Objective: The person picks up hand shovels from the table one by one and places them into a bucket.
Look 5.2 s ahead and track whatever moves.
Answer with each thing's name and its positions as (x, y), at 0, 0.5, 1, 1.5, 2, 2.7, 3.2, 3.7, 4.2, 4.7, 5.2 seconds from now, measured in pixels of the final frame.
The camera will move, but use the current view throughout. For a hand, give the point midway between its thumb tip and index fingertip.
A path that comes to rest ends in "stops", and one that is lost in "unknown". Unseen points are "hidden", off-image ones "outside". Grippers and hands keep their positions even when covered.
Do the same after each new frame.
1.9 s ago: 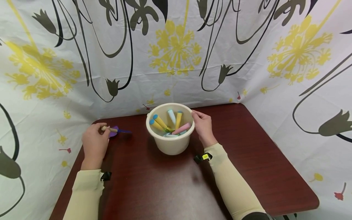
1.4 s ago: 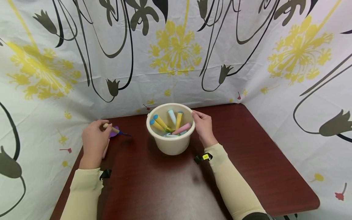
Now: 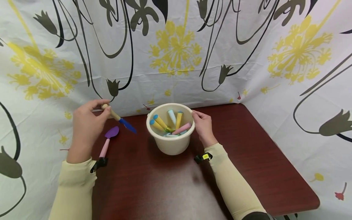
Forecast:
blue shovel with wooden handle: (119, 119) (118, 113) (122, 106) (133, 99) (152, 95) (173, 97) (180, 102) (183, 106) (184, 112) (183, 116) (183, 120)
left hand: (112, 104) (111, 96) (114, 88) (127, 79) (149, 76) (175, 80) (183, 87) (187, 92) (189, 99) (190, 105) (188, 110)

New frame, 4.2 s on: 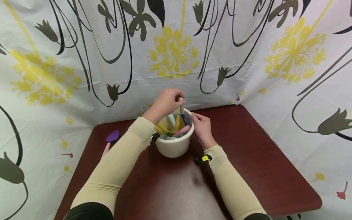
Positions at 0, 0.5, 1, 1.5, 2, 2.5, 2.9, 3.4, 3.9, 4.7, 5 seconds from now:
blue shovel with wooden handle: (183, 114) (182, 118) (182, 122) (180, 124) (177, 127) (174, 129) stops
left hand: (187, 101) (188, 107) (186, 112) (183, 115) (177, 119) (175, 123) (175, 122) (163, 113) (126, 119) (109, 152) (108, 157)

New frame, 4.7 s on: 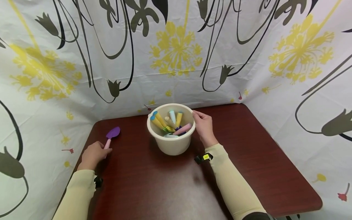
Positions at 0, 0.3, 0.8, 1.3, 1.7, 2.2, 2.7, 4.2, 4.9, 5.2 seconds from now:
purple shovel with pink handle: (109, 141) (109, 141) (110, 141) (109, 141) (109, 140) (107, 138) (106, 138) (103, 133) (104, 129) (103, 126)
left hand: (110, 149) (109, 154) (108, 155) (108, 154) (107, 153) (104, 150) (102, 146) (96, 137) (96, 132) (96, 130)

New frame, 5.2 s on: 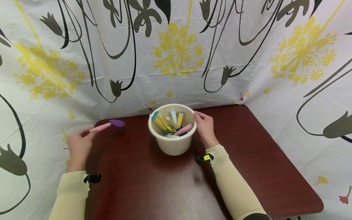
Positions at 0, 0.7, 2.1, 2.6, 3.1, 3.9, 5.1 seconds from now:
purple shovel with pink handle: (106, 125) (107, 120) (123, 106) (132, 105) (143, 108) (159, 121) (173, 125)
left hand: (98, 129) (98, 124) (108, 112) (114, 109) (124, 109) (144, 116) (163, 119)

